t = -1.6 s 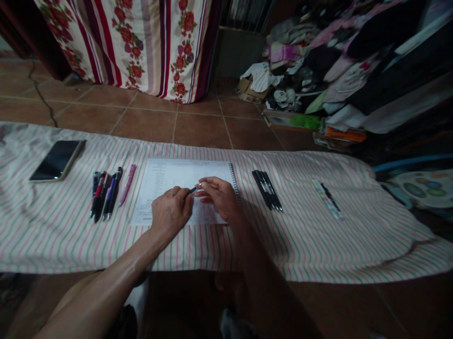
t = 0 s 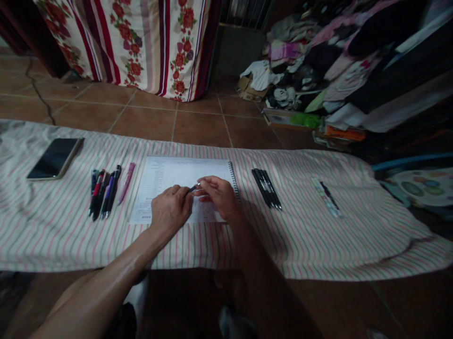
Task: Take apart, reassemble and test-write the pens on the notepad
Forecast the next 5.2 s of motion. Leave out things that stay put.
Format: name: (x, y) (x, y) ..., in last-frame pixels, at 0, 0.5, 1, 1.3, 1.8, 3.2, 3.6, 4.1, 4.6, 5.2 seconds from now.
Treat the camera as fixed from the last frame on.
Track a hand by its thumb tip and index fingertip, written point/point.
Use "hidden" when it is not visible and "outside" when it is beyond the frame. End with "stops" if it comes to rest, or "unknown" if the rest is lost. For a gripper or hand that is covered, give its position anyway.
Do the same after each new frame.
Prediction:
right hand: (198, 181)/(199, 182) (196, 182)/(196, 184) (194, 186)/(195, 184) (193, 185)/(195, 185) (193, 183)/(195, 185) (204, 171)/(196, 184) (196, 180)/(193, 181) stops

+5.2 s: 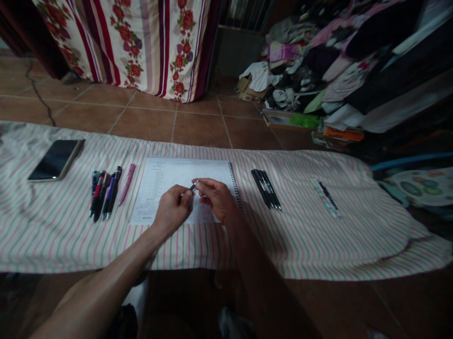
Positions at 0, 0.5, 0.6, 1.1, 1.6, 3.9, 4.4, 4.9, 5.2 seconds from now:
right hand: (195, 183)/(193, 182) (193, 182)/(195, 185) (195, 180)/(193, 182) (194, 183)/(194, 185) (196, 183)/(194, 183) (213, 174)/(212, 174) stops

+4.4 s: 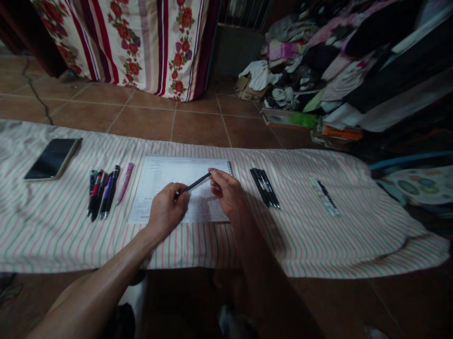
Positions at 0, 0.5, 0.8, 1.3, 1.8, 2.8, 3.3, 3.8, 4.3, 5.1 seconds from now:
black pen with silver tip: (194, 185) (196, 184) (193, 185) (193, 185) (194, 185) (196, 180) (196, 181) (202, 184) (219, 174) (207, 184)
left hand: (185, 193)/(188, 192) (186, 193)/(189, 195) (185, 193)/(187, 193) (186, 193)/(187, 193) (186, 193)/(187, 194) (189, 191)/(190, 195) (192, 190)/(192, 198) (193, 192)/(199, 204) (213, 242)/(218, 229) (207, 228)/(205, 206)
right hand: (212, 171)/(210, 170) (212, 171)/(209, 170) (210, 171)/(209, 171) (211, 171)/(209, 170) (212, 172)/(210, 171) (210, 172)/(207, 173) (202, 177)/(204, 178) (200, 181)/(195, 178) (208, 171)/(201, 174) (194, 180)/(191, 179)

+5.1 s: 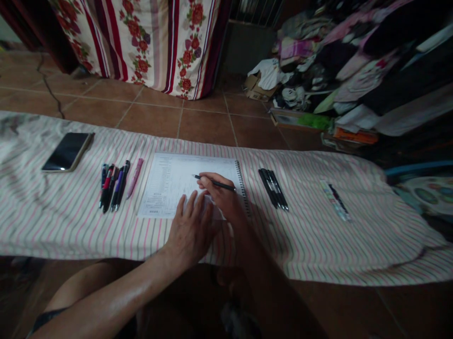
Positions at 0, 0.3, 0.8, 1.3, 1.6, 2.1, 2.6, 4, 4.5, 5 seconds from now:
black pen with silver tip: (216, 183) (207, 181) (206, 182) (208, 182) (209, 183) (212, 182) (220, 176) (211, 179) stops

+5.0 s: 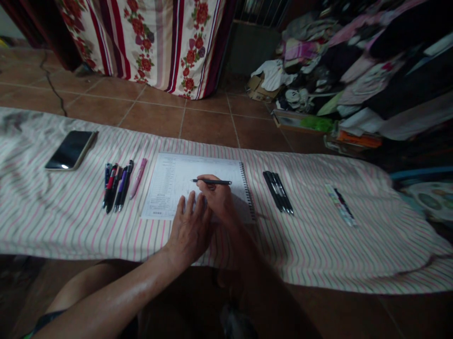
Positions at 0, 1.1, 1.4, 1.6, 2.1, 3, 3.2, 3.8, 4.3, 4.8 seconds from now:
black pen with silver tip: (212, 182) (228, 176) (233, 175) (239, 176) (253, 175) (240, 186) (241, 187) (248, 183) (252, 182) (262, 182)
left hand: (211, 225)/(211, 204) (212, 218)/(210, 207) (212, 216)/(211, 208) (213, 217)/(214, 209) (220, 225)/(223, 218) (207, 226)/(210, 218) (208, 226)/(210, 218) (216, 218)/(219, 211) (213, 216)/(215, 209) (208, 220)/(209, 207)
right hand: (200, 181)/(197, 179) (217, 173)/(215, 176) (223, 173)/(219, 177) (229, 173)/(224, 176) (245, 175)/(244, 175) (234, 190)/(238, 201) (236, 188)/(238, 200) (246, 185)/(242, 184) (252, 184)/(247, 186) (263, 186)/(257, 184)

